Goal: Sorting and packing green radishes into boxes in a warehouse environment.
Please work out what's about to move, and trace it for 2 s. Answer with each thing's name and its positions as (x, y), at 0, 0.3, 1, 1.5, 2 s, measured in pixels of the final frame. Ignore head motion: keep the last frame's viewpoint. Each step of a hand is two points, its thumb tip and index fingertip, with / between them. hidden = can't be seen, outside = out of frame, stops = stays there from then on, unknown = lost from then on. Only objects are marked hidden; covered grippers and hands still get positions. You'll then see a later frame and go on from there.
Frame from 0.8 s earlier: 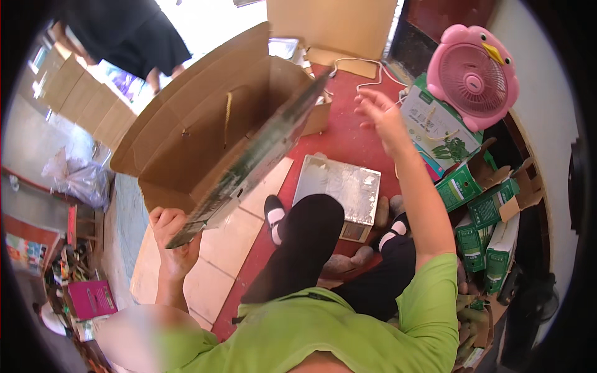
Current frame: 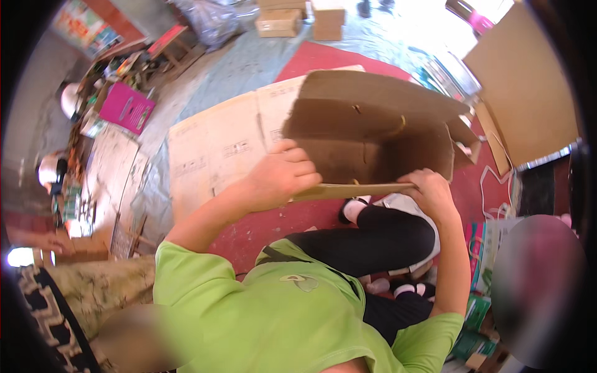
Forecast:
large open cardboard box with rope handles: (373, 140) (371, 147) (272, 182) (272, 185) (274, 187)
left hand: (298, 183)/(313, 177) (300, 203)/(320, 171) (283, 214)/(282, 214) (271, 193)/(263, 165) (251, 170)/(240, 145)
right hand: (404, 192)/(401, 182) (390, 190)/(390, 187) (340, 178)/(342, 161) (318, 179)/(327, 149) (328, 180)/(328, 151)

